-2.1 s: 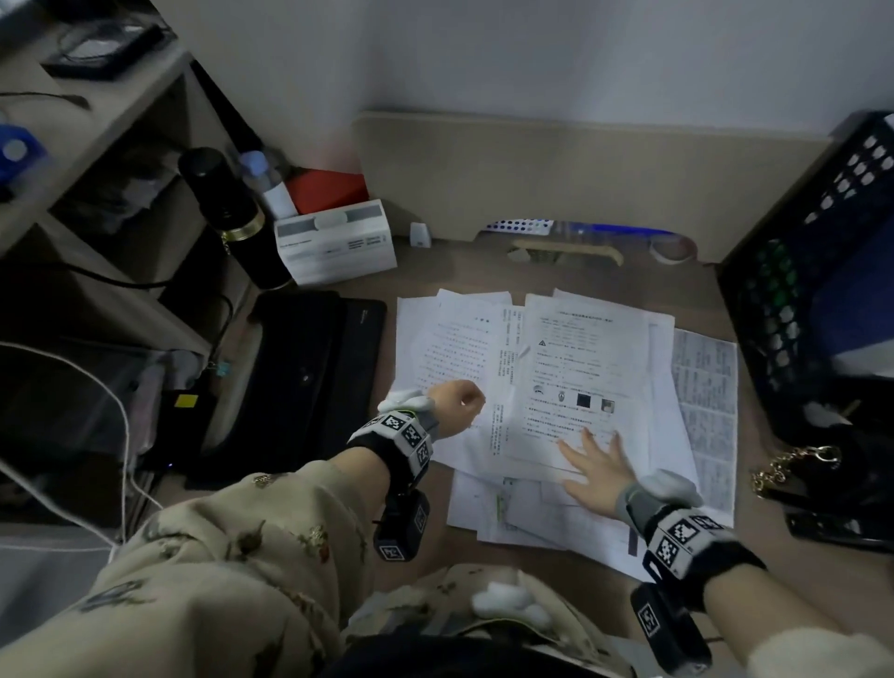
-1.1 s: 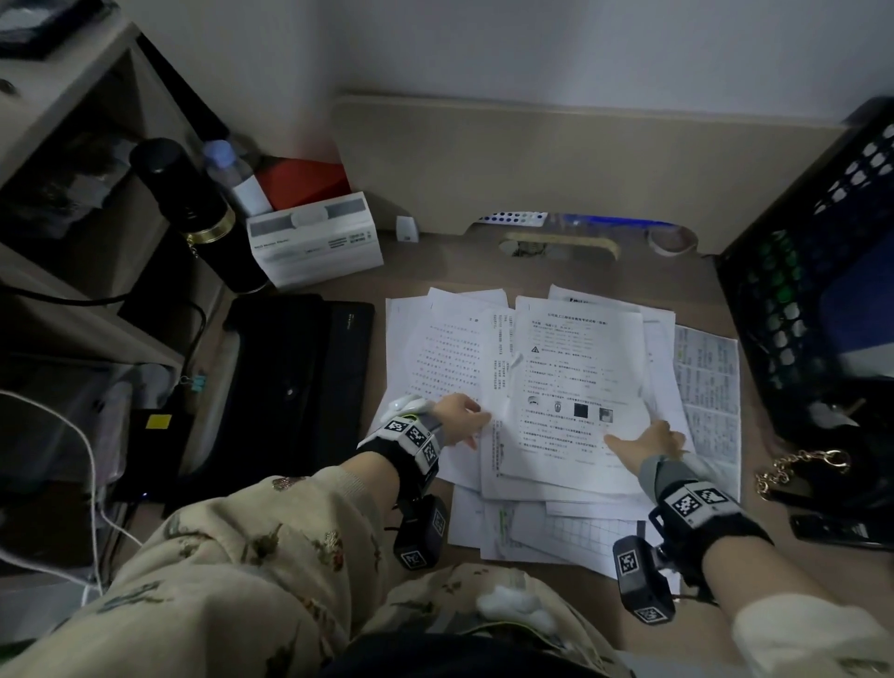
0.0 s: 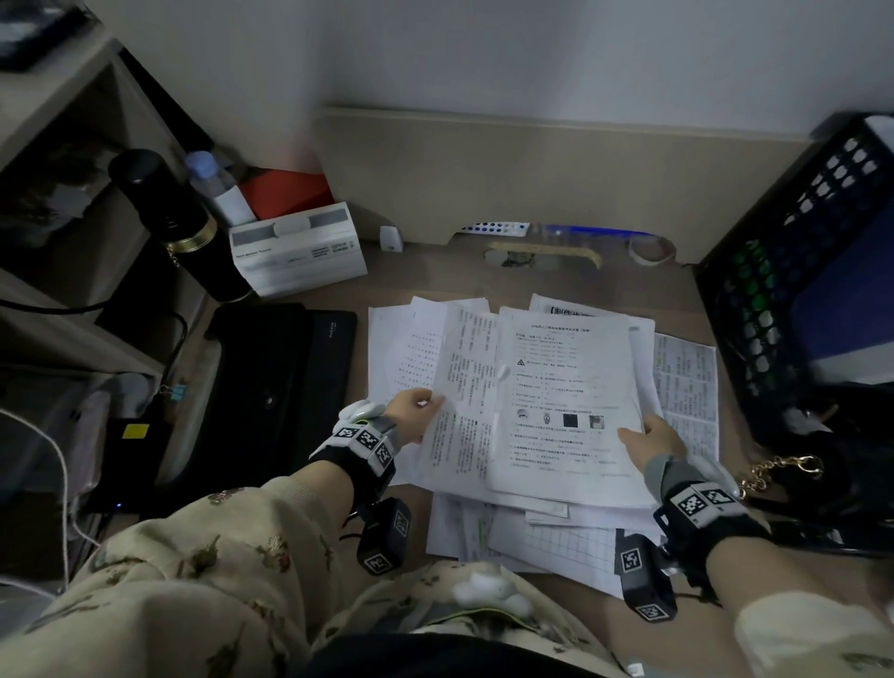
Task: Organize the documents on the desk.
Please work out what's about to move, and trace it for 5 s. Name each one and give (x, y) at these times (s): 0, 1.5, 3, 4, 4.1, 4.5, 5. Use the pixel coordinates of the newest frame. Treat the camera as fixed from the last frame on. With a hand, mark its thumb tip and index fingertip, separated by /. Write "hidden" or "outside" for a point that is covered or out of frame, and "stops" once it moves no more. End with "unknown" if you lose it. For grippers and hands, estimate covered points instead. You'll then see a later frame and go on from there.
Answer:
worksheet pages with small pictures: (559, 405) (488, 385) hidden hidden hidden hidden hidden
white sheet with a few lines of text: (647, 377) (606, 425) (497, 406) (457, 379) (458, 383) stops
document with bold Chinese title: (580, 308) (580, 308) (580, 308) (590, 393) (590, 396) (591, 393) (655, 326)
left hand: (441, 393)/(442, 408) (441, 384)/(439, 370) (438, 388)/(412, 392) (414, 396)/(402, 375) (414, 398)/(399, 380) (409, 398)/(391, 380) (412, 394)/(399, 378)
right hand: (626, 434)/(637, 435) (618, 433)/(639, 416) (556, 414)/(550, 391) (610, 432)/(661, 432) (611, 429)/(654, 432) (609, 418)/(614, 419) (683, 385)/(687, 389)

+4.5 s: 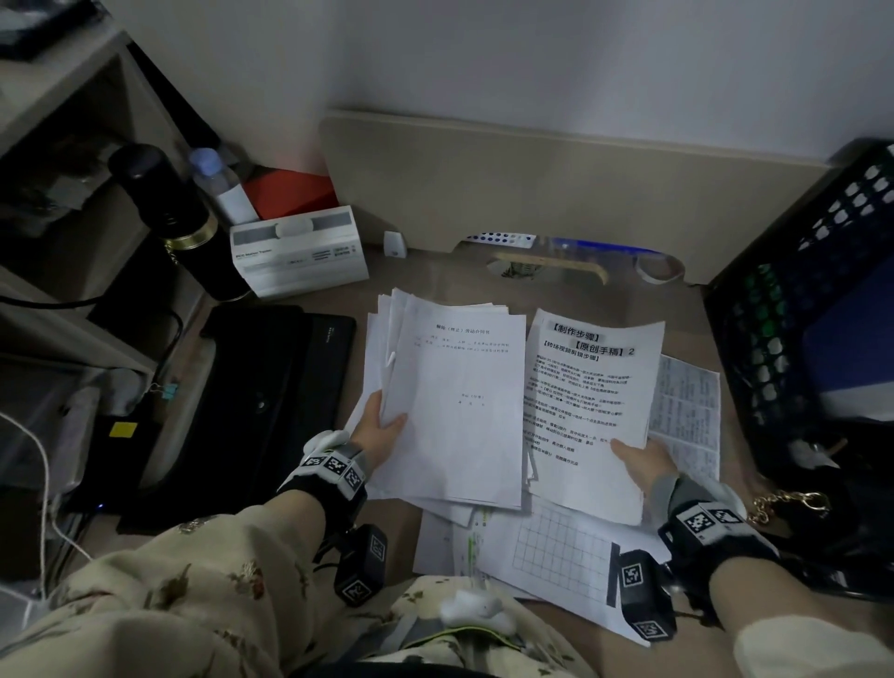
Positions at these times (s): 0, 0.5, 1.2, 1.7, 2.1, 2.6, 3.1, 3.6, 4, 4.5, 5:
document with bold Chinese title: (591, 414) (659, 348) (497, 407) (485, 396) (509, 382) (520, 347) (518, 405) (480, 420) (463, 414) (453, 407) (432, 386)
sheet with faint handwriting: (415, 351) (415, 351) (415, 351) (415, 351) (415, 351) (415, 351) (415, 351) (396, 377) (384, 362) hidden hidden
plain white sheet: (372, 352) (372, 352) (372, 352) (372, 352) (372, 352) (372, 352) (372, 352) (372, 352) (372, 352) (364, 344) (430, 486)
left hand: (404, 409)/(387, 389) (407, 405)/(394, 389) (442, 416)/(419, 393) (442, 406)/(431, 387) (455, 407)/(453, 383) (475, 368)/(469, 345) (415, 377)/(406, 376) (380, 407)/(364, 390) (401, 394)/(388, 409) (411, 406)/(395, 378) (396, 395)/(372, 378)
right hand: (609, 441)/(614, 441) (687, 412)/(691, 415) (540, 432)/(557, 419) (549, 432)/(555, 406) (543, 410)/(561, 408) (556, 390)/(570, 369) (559, 425)/(562, 418) (511, 431)/(519, 428) (495, 427)/(498, 414) (481, 416)/(497, 409) (485, 402)/(488, 383)

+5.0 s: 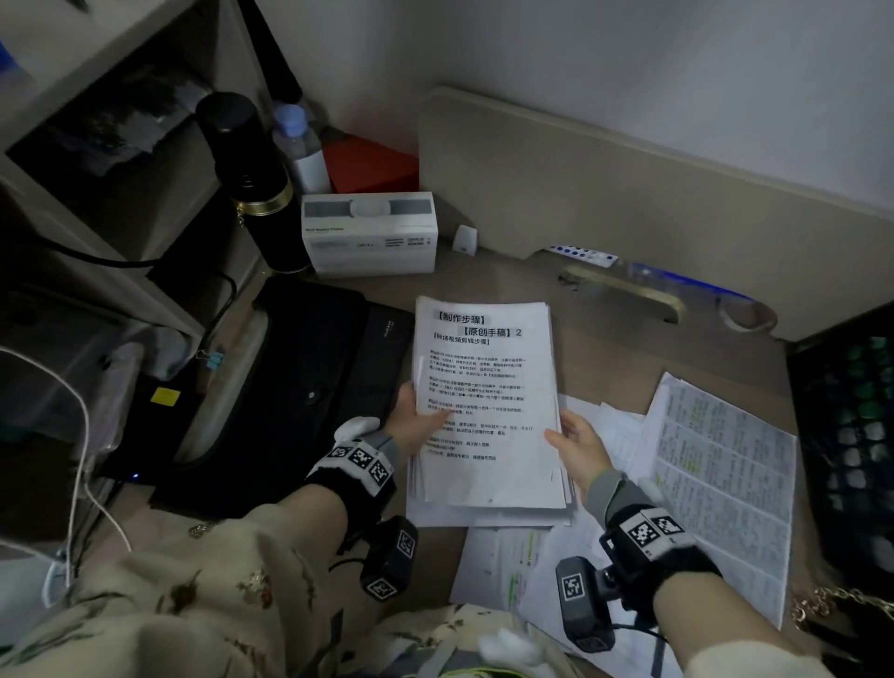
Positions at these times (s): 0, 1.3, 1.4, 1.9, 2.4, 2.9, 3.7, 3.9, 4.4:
document with bold Chinese title: (487, 403) (563, 437) (580, 440) (586, 427) (584, 440) (605, 482) (599, 474) (605, 479) (606, 489)
plain white sheet: (482, 517) (529, 569) (542, 570) (564, 555) (567, 564) (570, 602) (566, 594) (575, 599) hidden
sheet with dense columns of text: (719, 482) (719, 482) (719, 482) (725, 481) (666, 443) (679, 458) (678, 443) (675, 443) (674, 456)
sheet with printed grid table: (548, 587) (548, 587) (548, 587) (548, 587) (572, 620) (578, 639) (591, 652) stops
sheet with green highlights: (499, 570) (499, 570) (499, 570) (499, 570) (483, 537) (511, 432) stops
left hand: (452, 408)/(426, 382) (508, 409)/(459, 389) (529, 436)/(495, 417) (530, 443)/(522, 420) (531, 457)/(518, 433) (559, 478)/(547, 459) (567, 485)/(548, 456) (584, 479)/(561, 471) (572, 481)/(566, 470)
right hand: (543, 431)/(547, 409) (609, 492)/(620, 452) (623, 498)/(635, 460) (700, 524)/(694, 514) (670, 526)/(659, 505) (688, 537)/(682, 537) (645, 517)/(689, 502) (648, 529)/(677, 501) (665, 531)/(660, 523)

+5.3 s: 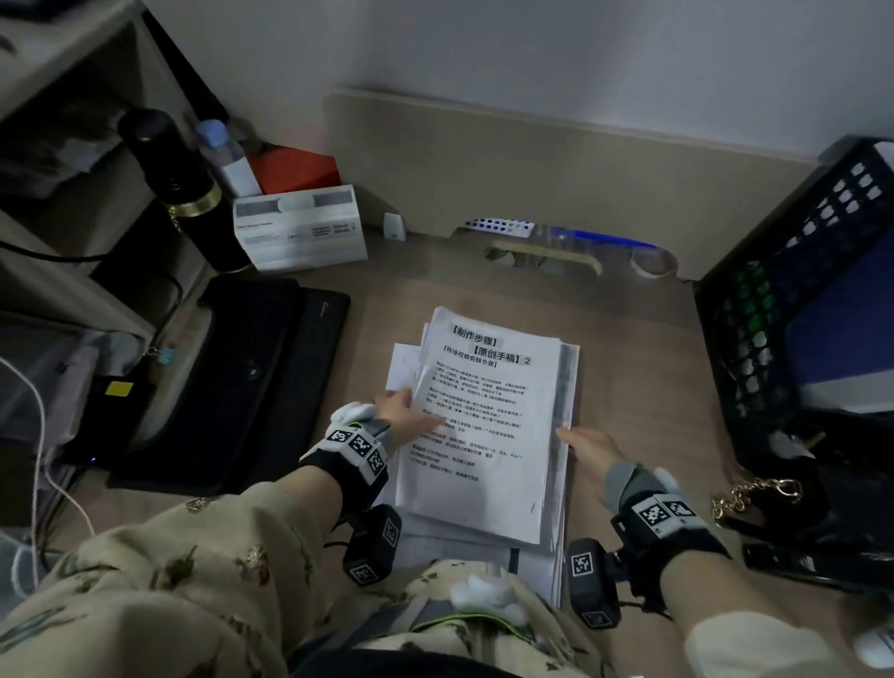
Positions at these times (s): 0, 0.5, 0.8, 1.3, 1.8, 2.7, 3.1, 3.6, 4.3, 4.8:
document with bold Chinese title: (482, 425) (448, 421) (457, 417) (468, 432) (476, 439) (538, 326) (501, 364) (499, 360) (507, 334) (504, 336)
sheet with dense columns of text: (567, 391) (528, 377) (535, 372) hidden hidden hidden hidden hidden hidden hidden
sheet with printed grid table: (475, 551) (451, 546) (455, 544) hidden hidden hidden hidden hidden hidden hidden
left hand: (442, 417)/(422, 407) (424, 392)/(388, 405) (428, 391)/(405, 380) (441, 422)/(424, 418) (440, 428)/(431, 416) (463, 333)/(455, 312) (457, 323)/(422, 291) (413, 262)/(424, 299) (466, 254)/(434, 245) (420, 219)/(431, 235)
right hand: (558, 433)/(567, 437) (525, 422)/(526, 422) (527, 418)/(530, 412) (523, 433)/(535, 433) (516, 445)/(534, 436) (553, 369)/(560, 350) (536, 365)/(546, 351) (543, 361)/(552, 331) (552, 335)/(563, 304) (550, 338)/(565, 304)

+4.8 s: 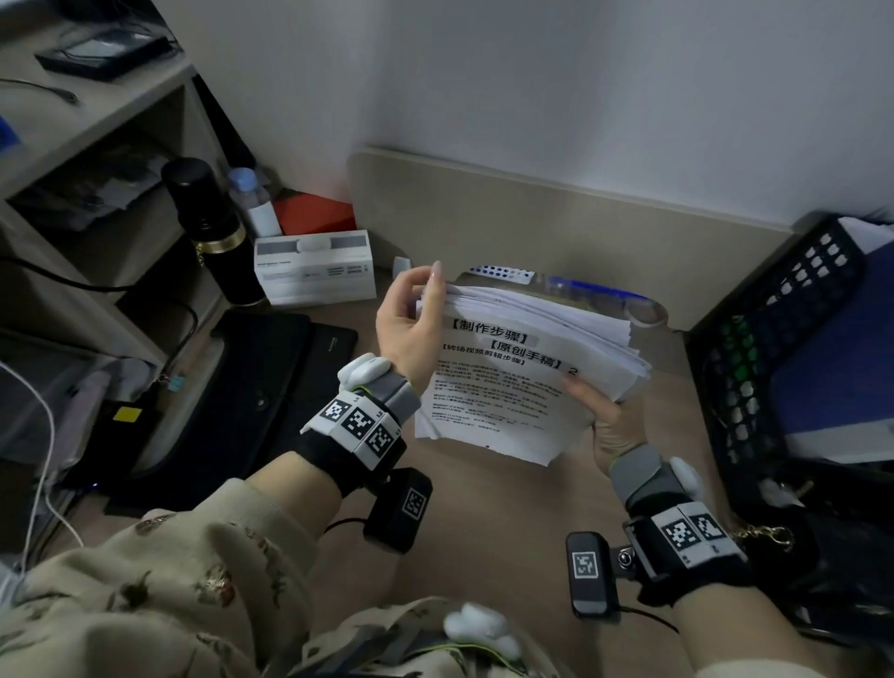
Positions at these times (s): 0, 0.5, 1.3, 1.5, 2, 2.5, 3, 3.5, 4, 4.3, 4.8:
document with bold Chinese title: (511, 377) (512, 383) (511, 394) (511, 396) (510, 402) (507, 407) (505, 418) (505, 422) (508, 416) stops
left hand: (438, 268)/(447, 283) (466, 278)/(463, 288) (456, 309)/(454, 297) (450, 308)/(456, 300) (450, 312)/(457, 307) (450, 308)/(447, 304) (447, 318)/(441, 314) (439, 316)/(445, 304) (435, 314)/(447, 286) (449, 317)/(446, 298) (436, 320)/(443, 306)
right hand: (554, 381)/(567, 350) (555, 384)/(571, 354) (569, 378)/(575, 367) (569, 378)/(574, 369) (565, 379)/(573, 370) (564, 384)/(571, 376) (565, 400)/(565, 377) (572, 411)/(563, 379) (560, 397)/(567, 380) (561, 404)/(565, 379) (559, 422)/(557, 381)

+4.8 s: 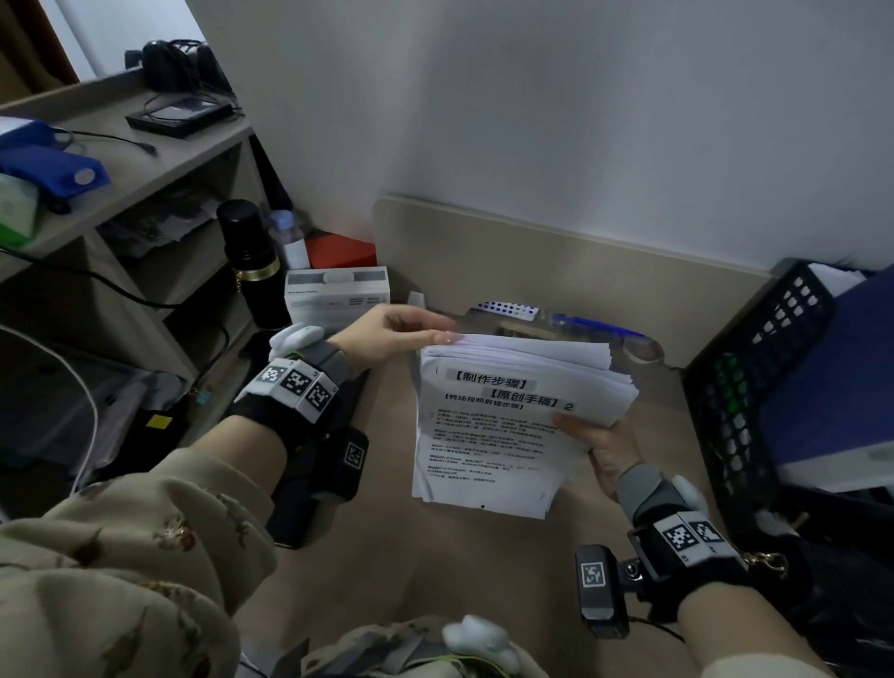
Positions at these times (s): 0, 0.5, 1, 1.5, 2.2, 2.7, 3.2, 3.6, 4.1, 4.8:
document with bold Chinese title: (503, 424) (505, 418) (502, 413) (498, 419) (508, 418) (504, 419) (500, 419) (489, 465) (489, 471) (489, 473)
left hand: (448, 336)/(454, 325) (455, 312)/(464, 352) (469, 361)/(458, 344) (458, 369)/(456, 354) (477, 422)/(471, 399) (474, 426)/(469, 402) (472, 432)/(463, 425) (461, 472)/(446, 465) (459, 496)/(441, 477) (448, 497)/(440, 490)
right hand: (554, 428)/(554, 397) (562, 419)/(555, 385) (550, 406)/(559, 385) (544, 439)/(544, 407) (532, 447)/(536, 445) (525, 463)/(531, 448) (518, 484)/(523, 485) (516, 499)/(539, 494) (519, 495)/(545, 510) (515, 528)/(517, 526)

